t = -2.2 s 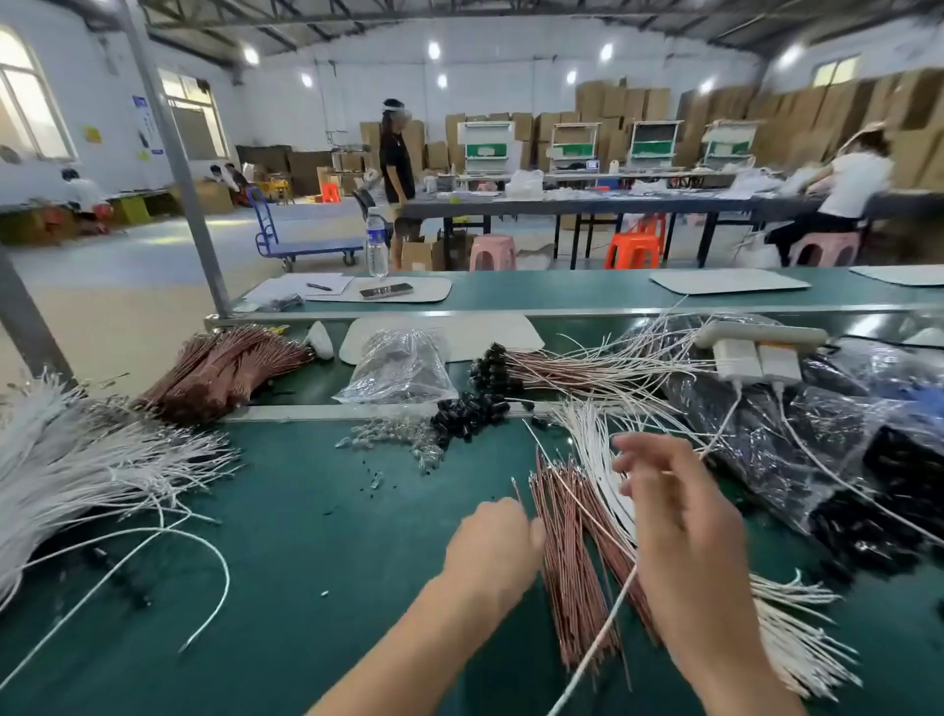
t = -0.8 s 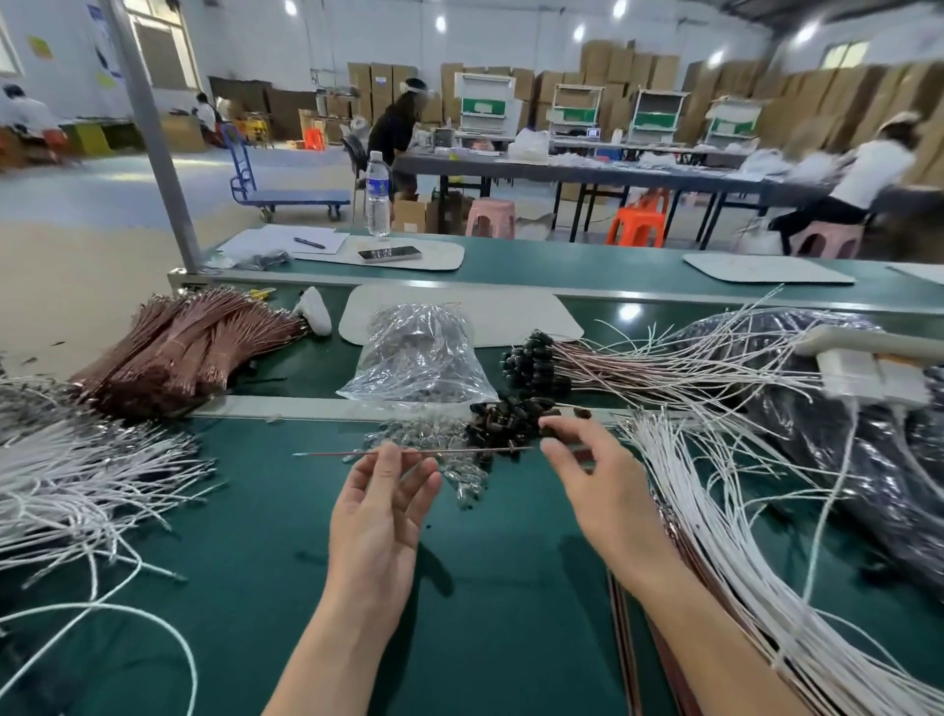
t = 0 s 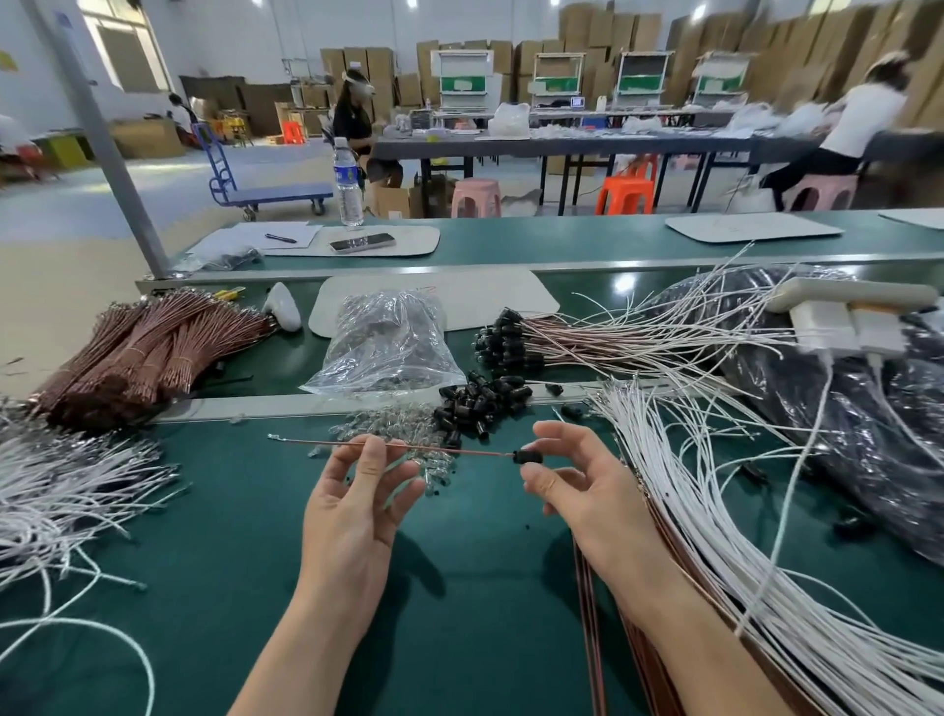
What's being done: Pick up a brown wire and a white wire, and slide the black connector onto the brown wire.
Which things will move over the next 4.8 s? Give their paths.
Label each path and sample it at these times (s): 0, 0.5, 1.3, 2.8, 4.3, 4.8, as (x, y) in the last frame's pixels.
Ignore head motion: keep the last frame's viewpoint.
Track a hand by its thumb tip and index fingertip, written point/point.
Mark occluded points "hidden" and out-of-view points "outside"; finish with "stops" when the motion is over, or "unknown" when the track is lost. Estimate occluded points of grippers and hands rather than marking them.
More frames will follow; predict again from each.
brown wire: (398, 446) (397, 446) (490, 462) (816, 408) (595, 423) (562, 430)
black connector: (528, 456) (514, 464) (505, 462) (721, 413) (569, 439) (533, 456)
white wire: hidden hidden hidden hidden (402, 457) (363, 492)
left hand: (377, 443)/(379, 442) (379, 442)/(383, 441) (472, 480)/(473, 467) (624, 480)/(591, 514) (339, 446)/(355, 438) (468, 463)/(473, 464)
right hand: (521, 468)/(532, 431) (504, 479)/(515, 446) (504, 477)/(502, 443) (712, 418)/(727, 393) (577, 438)/(563, 417) (541, 452)/(524, 428)

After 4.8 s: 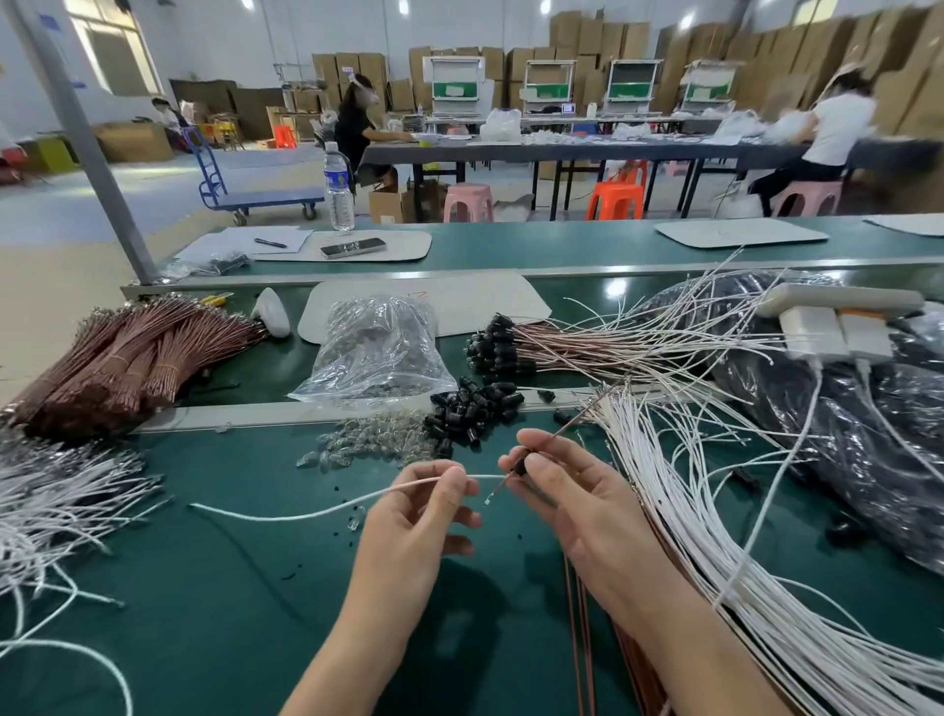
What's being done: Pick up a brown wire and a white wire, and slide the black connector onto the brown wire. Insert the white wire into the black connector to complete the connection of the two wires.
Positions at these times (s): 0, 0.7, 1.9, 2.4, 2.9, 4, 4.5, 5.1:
brown wire: (553, 437) (599, 444) (565, 462) (565, 467) (511, 451) (466, 459) (426, 399) (568, 465)
black connector: (524, 464) (549, 438) (486, 475) (482, 476) (442, 457) (401, 455) (341, 443) (498, 481)
white wire: (351, 502) (353, 483) (379, 492) (382, 489) (422, 461) (554, 432) (503, 402) (582, 381)
left hand: (458, 471)/(464, 472) (413, 457)/(425, 460) (463, 473)/(475, 472) (460, 474)/(465, 463) (421, 464)/(427, 452) (377, 450)/(375, 447) (325, 447)/(342, 447) (481, 488)/(485, 483)
right hand: (532, 459)/(515, 435) (559, 448)/(550, 427) (500, 478)/(486, 451) (512, 464)/(493, 459) (581, 433)/(566, 429) (726, 406)/(714, 409) (532, 471)/(505, 461) (513, 466)/(494, 453)

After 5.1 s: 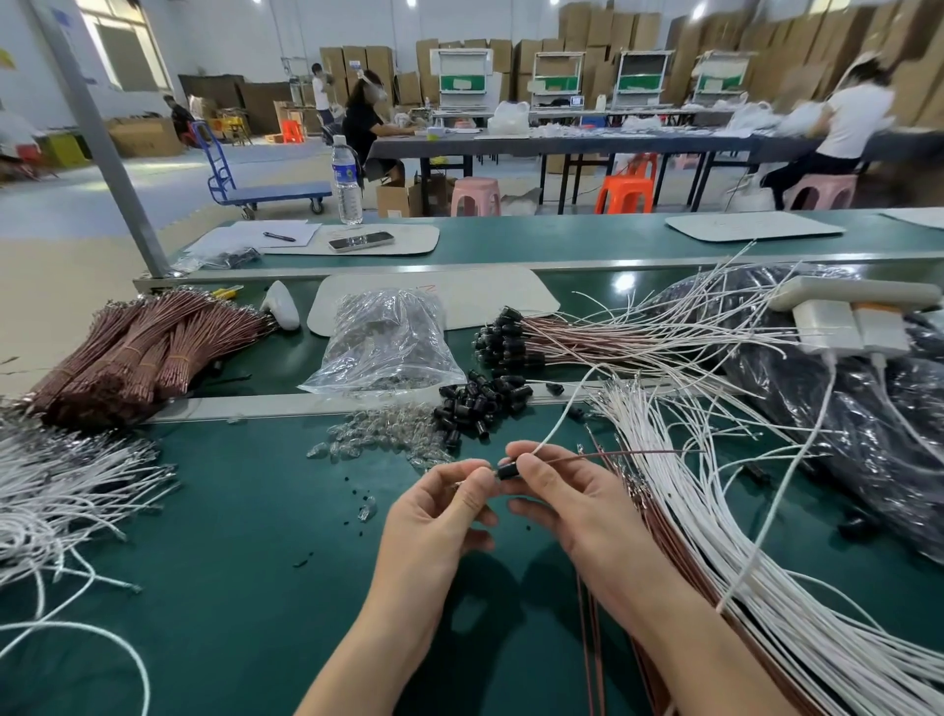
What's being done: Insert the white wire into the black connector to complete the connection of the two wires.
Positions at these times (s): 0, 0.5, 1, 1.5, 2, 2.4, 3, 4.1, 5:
brown wire: (578, 456) (577, 451) (584, 450) (587, 450) (586, 452) (590, 435) (579, 439) (571, 426) (564, 451)
black connector: (507, 471) (508, 473) (533, 471) (545, 466) (540, 471) (542, 463) (538, 468) (512, 463) (513, 465)
white wire: (593, 372) (592, 367) (597, 379) (601, 384) (602, 388) (604, 383) (601, 375) (644, 411) (627, 425)
left hand: (491, 478)/(495, 473) (494, 482)/(500, 475) (500, 487)/(504, 484) (495, 483)/(512, 498) (489, 486)/(504, 499) (501, 492)/(516, 504) (498, 491)/(510, 512) (477, 484)/(491, 504) (467, 479)/(478, 492)
right hand: (523, 457)/(504, 443) (526, 458)/(502, 447) (516, 474)/(517, 463) (515, 473)/(528, 454) (513, 481)/(521, 462) (509, 471)/(526, 455) (557, 437)/(542, 428) (684, 379)/(689, 340) (552, 457)/(547, 422)

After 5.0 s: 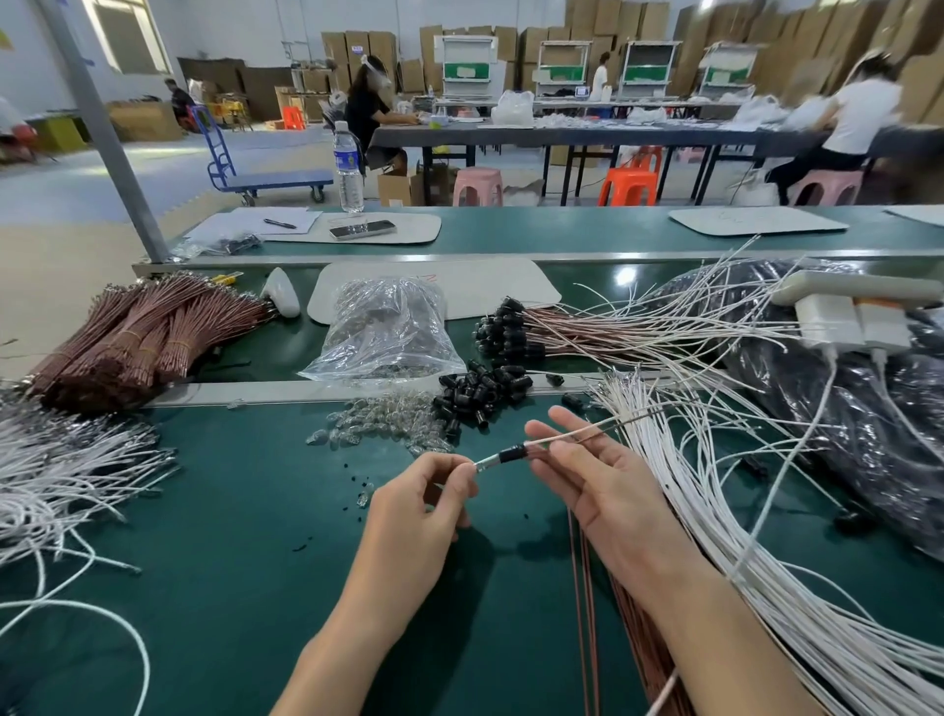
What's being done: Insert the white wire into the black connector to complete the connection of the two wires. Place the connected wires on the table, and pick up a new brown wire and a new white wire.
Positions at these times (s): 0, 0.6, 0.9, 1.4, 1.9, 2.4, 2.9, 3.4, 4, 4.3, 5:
brown wire: (563, 440) (573, 441) (582, 451) (584, 445) (584, 445) (579, 449) (608, 454) (605, 458) (600, 457) (602, 458) (591, 457)
black connector: (512, 453) (517, 454) (530, 463) (541, 453) (540, 457) (537, 462) (561, 454) (555, 458) (551, 459) (550, 458) (546, 466)
white wire: (627, 415) (610, 417) (618, 424) (616, 422) (615, 423) (614, 426) (628, 432) (627, 442) (628, 444) stops
small clear plastic insert: (363, 499) (363, 499) (363, 499) (363, 499) (363, 499) (363, 499) (424, 483) (495, 464) (499, 463) (500, 465) (495, 476)
left hand: (466, 466)/(477, 479) (471, 468)/(482, 487) (481, 475)/(493, 488) (482, 470)/(500, 480) (488, 477)/(497, 490) (490, 483)/(495, 493) (386, 479)/(377, 477) (486, 462)/(492, 451) (490, 468)/(496, 457) (491, 470)/(498, 464) (485, 480)/(495, 471)
right hand: (551, 446)/(547, 411) (604, 404)/(551, 412) (494, 472)/(499, 458) (509, 461)/(510, 435) (504, 471)/(506, 437) (495, 479)/(496, 450) (528, 464)/(527, 445) (522, 465)/(524, 445) (515, 465)/(522, 447) (517, 467)/(524, 451) (508, 477)/(514, 470)

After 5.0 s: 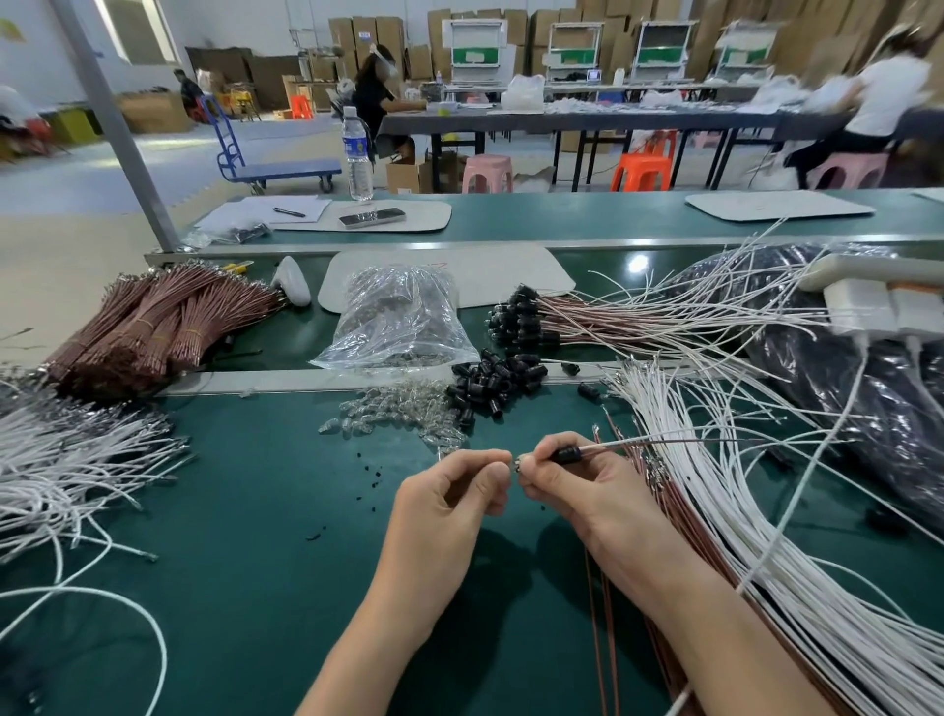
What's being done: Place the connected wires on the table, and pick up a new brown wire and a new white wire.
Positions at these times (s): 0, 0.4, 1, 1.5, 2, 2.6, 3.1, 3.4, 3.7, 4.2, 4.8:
brown wire: (612, 446) (613, 447) (614, 451) (610, 450) (609, 452) (612, 449) (624, 445) (595, 432) (600, 430) (605, 447) (603, 443)
black connector: (565, 455) (566, 458) (567, 458) (564, 449) (565, 453) (573, 454) (579, 453) (556, 438) (557, 437) (538, 458) (529, 452)
white wire: (656, 438) (665, 438) (655, 434) (658, 432) (657, 430) (662, 429) (679, 425) (657, 419) (654, 407) (651, 415) (654, 420)
left hand: (501, 469)/(511, 460) (501, 474)/(512, 464) (518, 484)/(526, 456) (512, 469)/(521, 455) (510, 476)/(523, 458) (524, 472)/(529, 464) (526, 479)/(526, 469) (515, 467)/(512, 461) (514, 465)/(511, 462) (524, 475)/(519, 463) (518, 467)/(516, 455)
right hand: (526, 466)/(532, 459) (518, 468)/(526, 464) (530, 475)/(537, 459) (533, 458)/(521, 437) (530, 464)/(522, 447) (533, 462)/(527, 447) (538, 465)/(539, 454) (564, 429)/(534, 428) (570, 425)/(545, 430) (548, 431)/(527, 454) (546, 429)/(526, 445)

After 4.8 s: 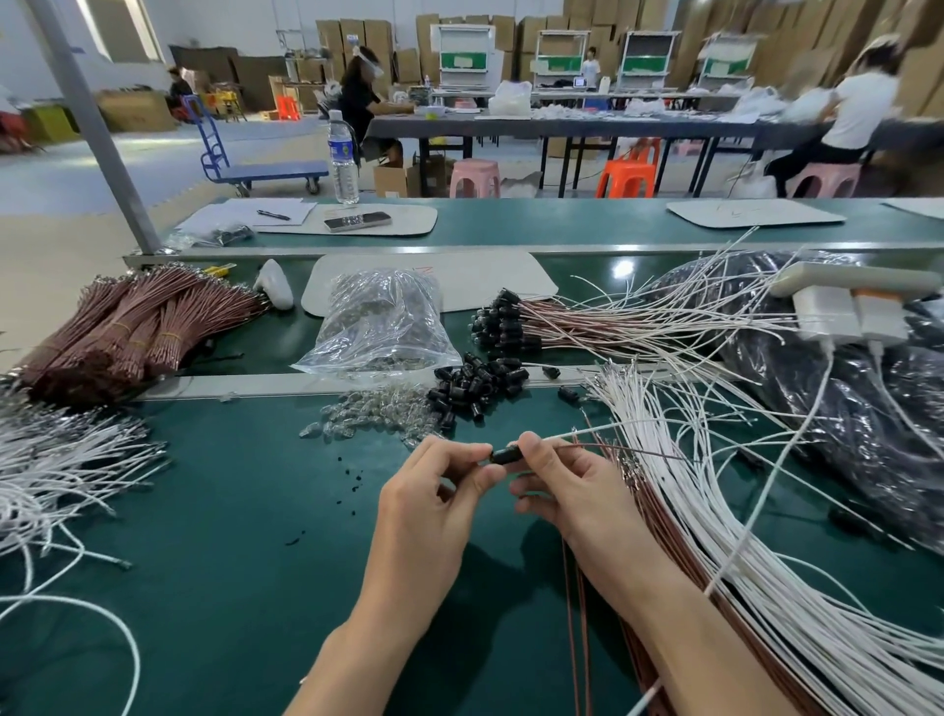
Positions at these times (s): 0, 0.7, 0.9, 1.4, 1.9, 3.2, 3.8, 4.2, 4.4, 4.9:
brown wire: (578, 446) (546, 458) (548, 453) (553, 453) (573, 453) (578, 249) hidden hidden hidden hidden
black connector: (506, 455) (460, 465) (461, 466) (457, 464) (478, 454) (491, 267) hidden hidden hidden hidden
white wire: (627, 422) (688, 449) (691, 446) (684, 441) (667, 500) (668, 235) hidden hidden hidden hidden
brown wire: hidden hidden hidden hidden hidden (577, 550) (577, 550) (565, 539) (556, 574) (560, 584)
left hand: (496, 470)/(493, 458) (485, 455)/(463, 492) (483, 458)/(462, 499) (473, 459)/(467, 495) (494, 463)/(494, 452) (499, 276)/(493, 261) (521, 423)/(513, 430) (554, 524)/(553, 535) (554, 525)/(556, 538) (537, 495)/(539, 523)
right hand: (522, 432)/(503, 448) (506, 451)/(492, 452) (511, 446)/(495, 453) (519, 445)/(499, 458) (499, 444)/(476, 450) (688, 223)/(666, 224) (640, 369)/(622, 363) (583, 415)/(566, 404) (570, 418)/(552, 403) (562, 384)/(544, 371)

